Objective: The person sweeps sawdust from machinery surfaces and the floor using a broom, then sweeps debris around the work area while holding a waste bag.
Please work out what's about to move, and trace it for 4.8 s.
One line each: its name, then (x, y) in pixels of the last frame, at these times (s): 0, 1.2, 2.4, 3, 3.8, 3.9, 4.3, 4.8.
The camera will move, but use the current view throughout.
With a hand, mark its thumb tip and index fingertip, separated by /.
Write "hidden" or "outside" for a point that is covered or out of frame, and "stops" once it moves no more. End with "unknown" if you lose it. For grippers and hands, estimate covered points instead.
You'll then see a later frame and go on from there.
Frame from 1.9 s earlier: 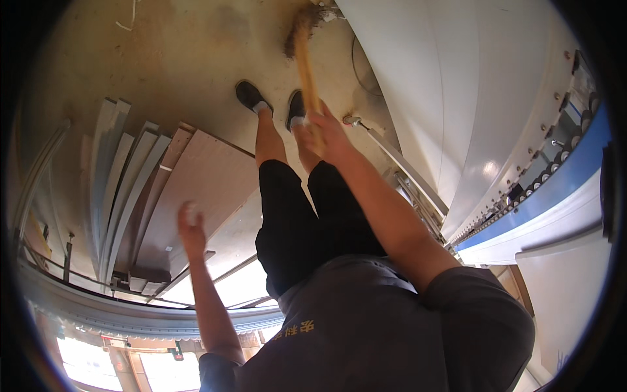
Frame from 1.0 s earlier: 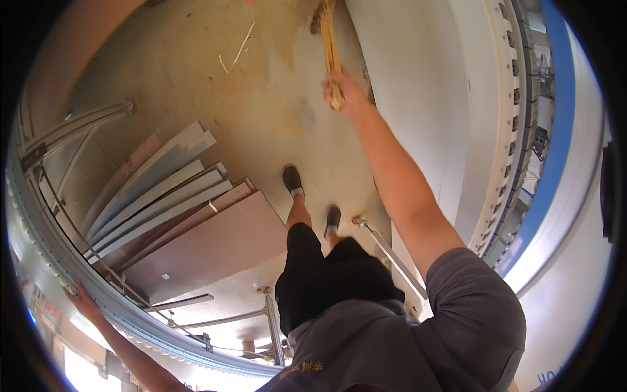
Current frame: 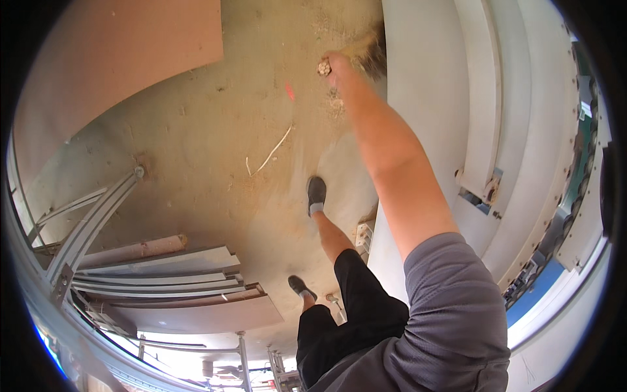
straw broom: (357, 53) (326, 34) (310, 53) (205, 199) (290, 261) (293, 251) (340, 11) (359, 194)
left hand: (82, 340)/(71, 342) (91, 336)/(79, 334) (93, 336)/(75, 337) (88, 342)/(77, 345) (87, 330)/(78, 336) stops
right hand: (329, 59)/(330, 60) (337, 81)/(338, 82) (389, 83)/(403, 82) (241, 160)/(249, 147) (335, 238)/(342, 230) (335, 232)/(340, 225) (372, 31)/(385, 34) (346, 219)/(345, 219)

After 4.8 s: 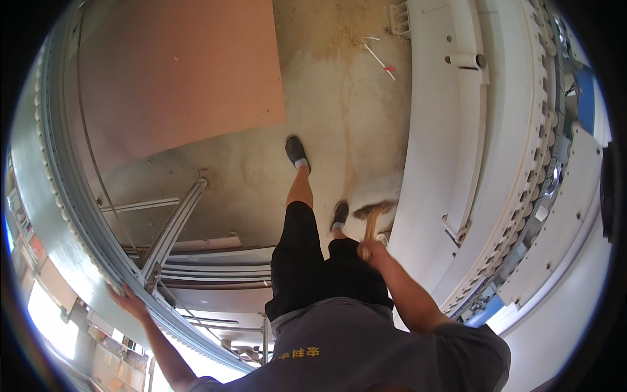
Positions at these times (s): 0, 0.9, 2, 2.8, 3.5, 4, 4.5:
straw broom: (371, 223) (326, 80) outside outside (390, 26) outside outside
right hand: (361, 239)/(361, 239) (385, 107)/(396, 110) outside outside (414, 74)/(420, 74) outside outside

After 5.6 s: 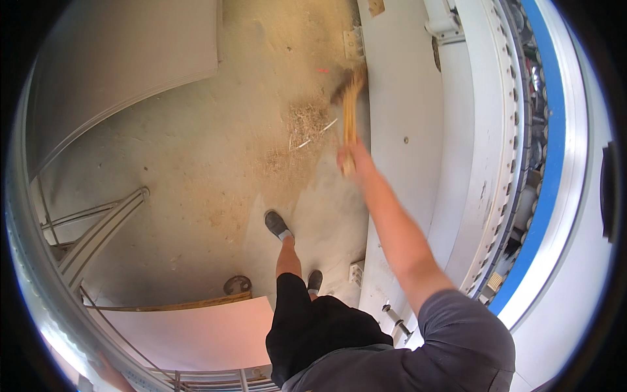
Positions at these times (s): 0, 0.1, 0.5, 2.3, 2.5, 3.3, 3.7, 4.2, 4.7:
straw broom: (350, 113) (356, 176) (302, 175) (286, 187) (286, 250) (218, 247) (193, 270) (251, 109) (123, 150)
left hand: (95, 351)/(87, 353) (90, 342)/(84, 345) (77, 327)/(72, 328) unknown
right hand: (345, 145)/(347, 138) (345, 221)/(352, 205) (311, 154)/(308, 156) (369, 180)/(360, 168) (336, 218)/(329, 211) (278, 226)/(270, 216) (214, 253)/(215, 249) (314, 149)/(313, 139) (163, 154)/(161, 148)

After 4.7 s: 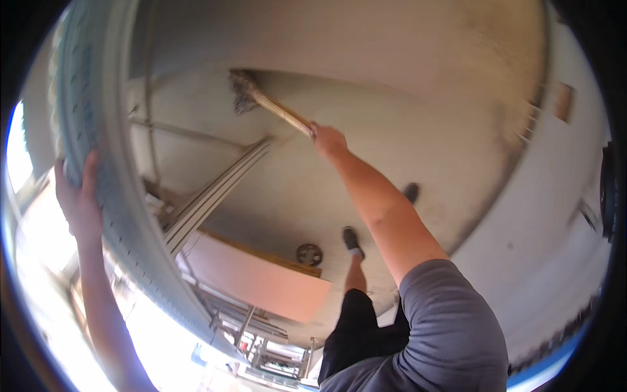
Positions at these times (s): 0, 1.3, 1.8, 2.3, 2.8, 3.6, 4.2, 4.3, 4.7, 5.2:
straw broom: (269, 105) (503, 10) (531, 19) outside hidden hidden hidden hidden hidden hidden
right hand: (317, 134)/(315, 123) (539, 83)/(536, 75) (560, 70)/(557, 68) (550, 25)/(548, 31) unknown

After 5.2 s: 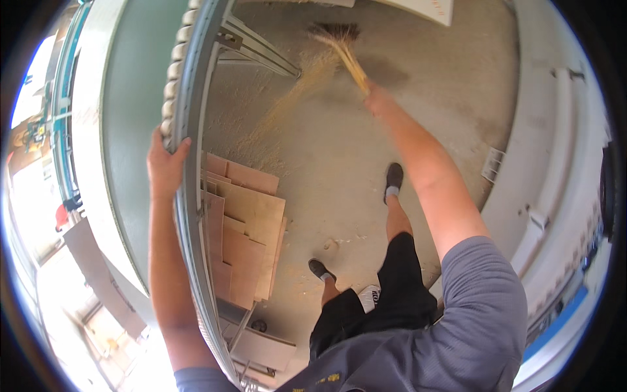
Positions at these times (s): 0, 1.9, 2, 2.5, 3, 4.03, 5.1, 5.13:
straw broom: (348, 57) (260, 97) (246, 103) (268, 111) (343, 215) (263, 12) (335, 18) (332, 17)
left hand: (186, 142)/(165, 129) (87, 275)/(77, 259) (70, 285)/(65, 281) (134, 182)/(106, 166) (155, 161)/(125, 157) (156, 209)/(147, 216) (186, 140)/(166, 130) (191, 134)/(171, 125)
right hand: (369, 103)/(367, 84) (263, 108)/(257, 98) (261, 119)/(253, 112) (312, 131)/(299, 126) (391, 228)/(379, 220) (272, 30)/(272, 20) (371, 57)/(366, 42) (366, 48)/(361, 34)

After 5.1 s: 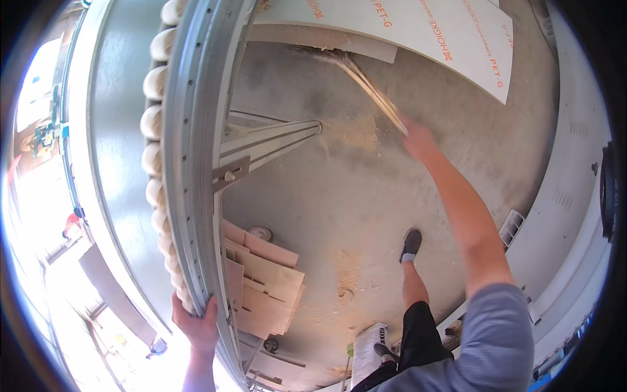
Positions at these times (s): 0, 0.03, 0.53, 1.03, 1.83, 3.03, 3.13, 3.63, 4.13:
straw broom: (364, 82) (361, 79) (355, 289) (378, 251) (334, 334) (305, 330) (306, 333) (271, 334) (244, 311)
left hand: (208, 303)/(183, 289) (212, 300)/(187, 286) (206, 288)/(185, 280) (262, 311)/(235, 300) (364, 352)/(363, 347) (321, 339)/(328, 337) (332, 344)/(339, 342) (292, 339)/(297, 337) (259, 312)/(259, 307)
right hand: (403, 145)/(400, 120) (398, 130)/(395, 107) (398, 325)/(397, 308) (389, 297)/(392, 282) (386, 329)/(387, 318) (235, 377)/(226, 374) (234, 376)/(225, 372) (223, 373)/(212, 372) (220, 388)/(206, 387)

